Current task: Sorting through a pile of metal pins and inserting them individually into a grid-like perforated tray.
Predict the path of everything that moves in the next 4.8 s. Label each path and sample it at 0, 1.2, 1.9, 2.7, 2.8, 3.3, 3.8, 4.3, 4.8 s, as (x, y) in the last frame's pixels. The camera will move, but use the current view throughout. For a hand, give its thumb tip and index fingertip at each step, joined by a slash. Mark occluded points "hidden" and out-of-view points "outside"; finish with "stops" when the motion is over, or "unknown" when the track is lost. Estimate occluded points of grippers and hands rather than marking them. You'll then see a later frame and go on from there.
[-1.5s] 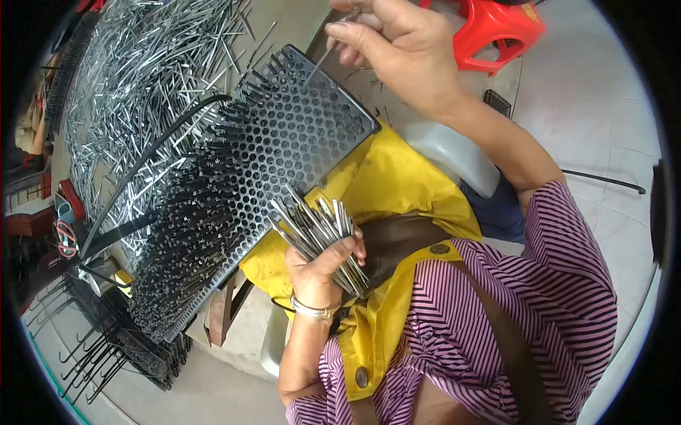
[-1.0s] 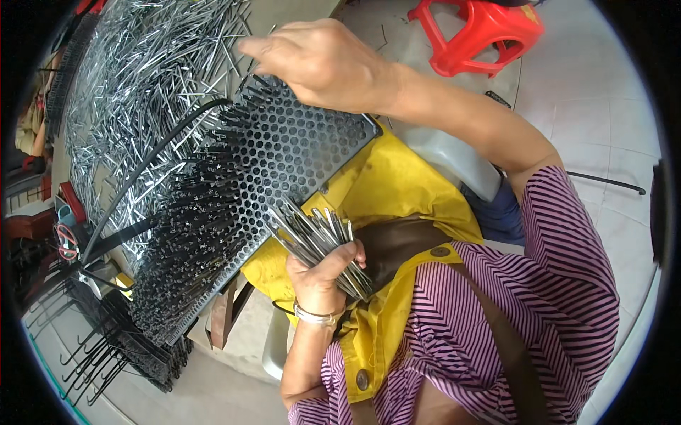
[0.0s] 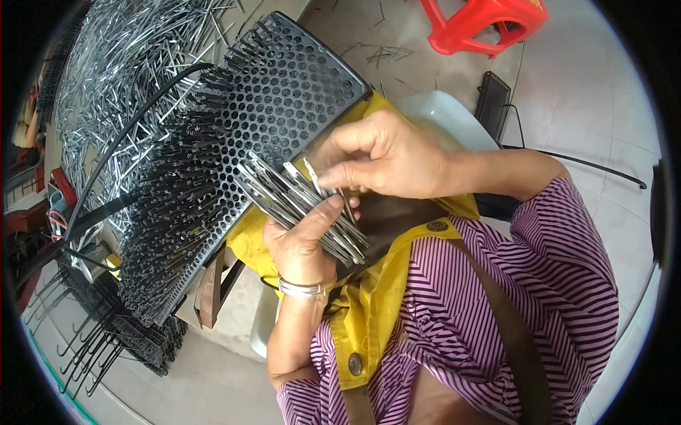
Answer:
bundle of metal pins: (301, 207) (308, 215) (301, 216) (307, 224) stops
few metal pins: (322, 183) (278, 3) hidden hidden hidden hidden hidden hidden hidden
few metal pins: hidden hidden hidden (329, 177) (325, 176) (243, 46) hidden hidden hidden
left hand: (338, 199)/(325, 181) (340, 211)/(329, 202) (337, 214)/(325, 207) (342, 220)/(335, 207) (341, 220)/(334, 208) (341, 223)/(336, 212) (339, 222)/(335, 211) (341, 224)/(332, 209) (340, 224)/(323, 206)
right hand: (329, 182)/(325, 179) outside (301, 80)/(304, 78) (322, 159)/(318, 159) (321, 160)/(311, 157) (235, 34)/(239, 13) (229, 73)/(233, 65) (304, 197)/(311, 190) (309, 116)/(312, 122)

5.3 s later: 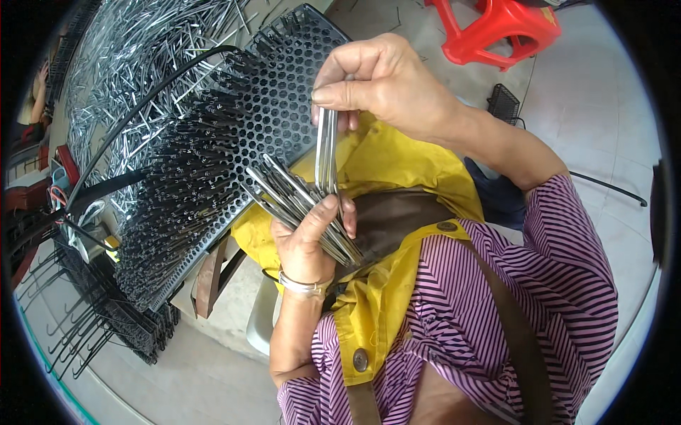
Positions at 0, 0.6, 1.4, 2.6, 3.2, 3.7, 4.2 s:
bundle of metal pins: (301, 207) (299, 208) (303, 211) (305, 210) (307, 220) (315, 234) (313, 239)
few metal pins: (327, 143) (300, 61) (285, 44) (275, 68) (267, 98) (314, 77) (262, 88)
left hand: (332, 198)/(328, 193) (331, 200)/(325, 195) (336, 205)/(322, 199) (337, 205)/(325, 199) (339, 215)/(328, 209) (351, 237)/(334, 212) (353, 243)/(341, 225)
right hand: (315, 96)/(315, 103) (311, 10)/(310, 17) outside (285, 30)/(286, 25) (250, 81)/(260, 68) (341, 169)/(320, 142) (263, 80)/(248, 57)

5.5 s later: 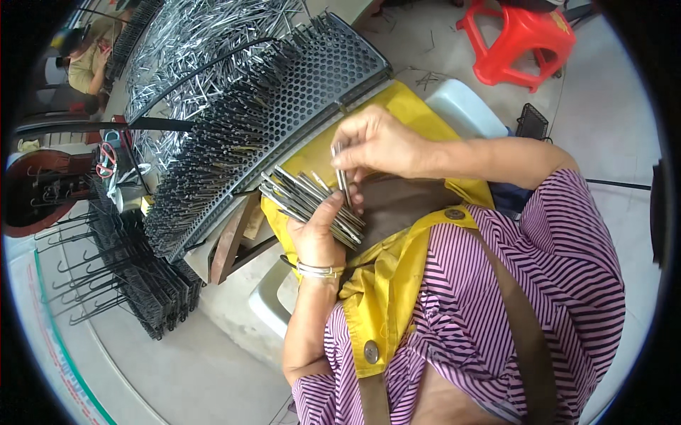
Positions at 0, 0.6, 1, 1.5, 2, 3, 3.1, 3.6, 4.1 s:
bundle of metal pins: (311, 206) (321, 201) (321, 202) (321, 201) (322, 201) (330, 204) (331, 204) (326, 206) (320, 206)
few metal pins: (342, 173) (286, 52) (283, 50) hidden hidden hidden hidden hidden hidden
few metal pins: hidden hidden hidden hidden hidden (351, 186) (360, 191) (365, 193) (343, 131)
left hand: (340, 194)/(334, 184) (349, 197)/(344, 192) (349, 197)/(345, 192) (349, 196)/(346, 192) (353, 199)/(348, 193) (361, 204)/(357, 186) (363, 202)/(356, 187) (362, 205)/(353, 191) (350, 197)/(347, 196)
right hand: (334, 161)/(337, 162) (280, 37)/(283, 37) (274, 42)/(276, 39) (259, 55)/(277, 55) (259, 59)/(271, 53) (345, 182)/(348, 186) (350, 177)/(350, 179) (360, 179)/(355, 177) (345, 100)/(339, 90)

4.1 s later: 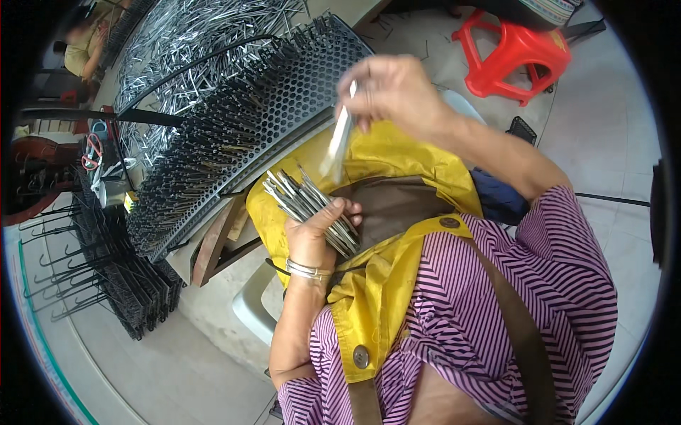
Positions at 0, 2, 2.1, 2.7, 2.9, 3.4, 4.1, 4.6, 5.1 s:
few metal pins: (342, 133) (278, 73) (276, 73) hidden hidden hidden hidden hidden hidden
few metal pins: hidden hidden hidden hidden hidden hidden (329, 181) (338, 123) (296, 55)
right hand: (346, 102)/(341, 92) (279, 68)/(273, 60) (276, 68)/(270, 61) (255, 66)/(254, 67) (252, 69)/(249, 67) (250, 96)/(255, 92) (329, 200)/(327, 200) (331, 116)/(326, 115) (287, 51)/(289, 50)

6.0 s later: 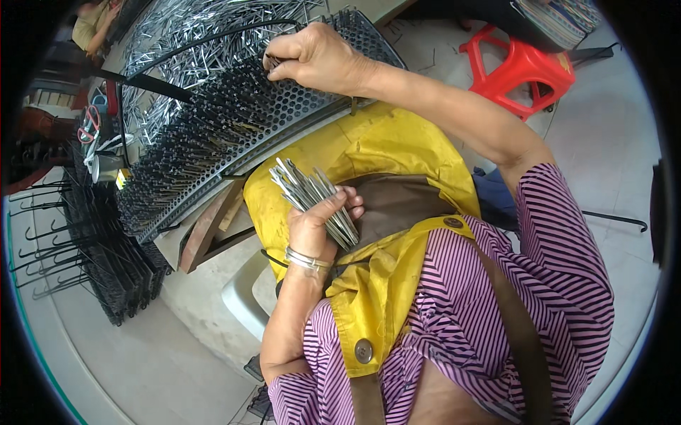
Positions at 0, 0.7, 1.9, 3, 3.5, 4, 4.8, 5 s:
few metal pins: hidden hidden hidden (322, 65) (304, 62) (298, 62) hidden hidden
right hand: (273, 73)/(274, 63) (269, 67)/(268, 53) (320, 122)/(312, 100) (325, 49)/(325, 39) (305, 52)/(304, 43) (292, 69)/(289, 62) (269, 73)/(266, 65) (270, 76)/(272, 66)

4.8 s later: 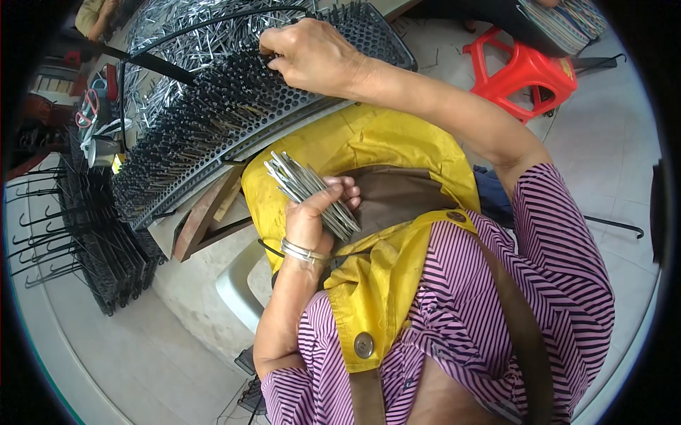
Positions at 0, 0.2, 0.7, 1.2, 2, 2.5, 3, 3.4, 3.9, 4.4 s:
few metal pins: hidden hidden hidden (347, 182) (307, 55) hidden hidden hidden hidden hidden
few metal pins: hidden hidden hidden hidden hidden hidden hidden hidden (329, 163) (344, 173)
left hand: (337, 187)/(337, 181) (339, 188)/(338, 182) (347, 195)/(351, 180) (347, 190)/(353, 175) (334, 185)/(338, 177) (336, 186)/(339, 178) (339, 189)/(344, 176) (343, 194)/(352, 176) (347, 192)/(356, 175) (341, 184)/(347, 175)
right hand: (276, 59)/(273, 50) (276, 62)/(279, 52) (289, 70)/(305, 62) (336, 173)/(341, 175) (308, 39)/(308, 36) (275, 68)/(289, 66) (278, 71)/(282, 71) (287, 74)/(293, 70) (312, 151)/(313, 152) (337, 165)/(337, 160)

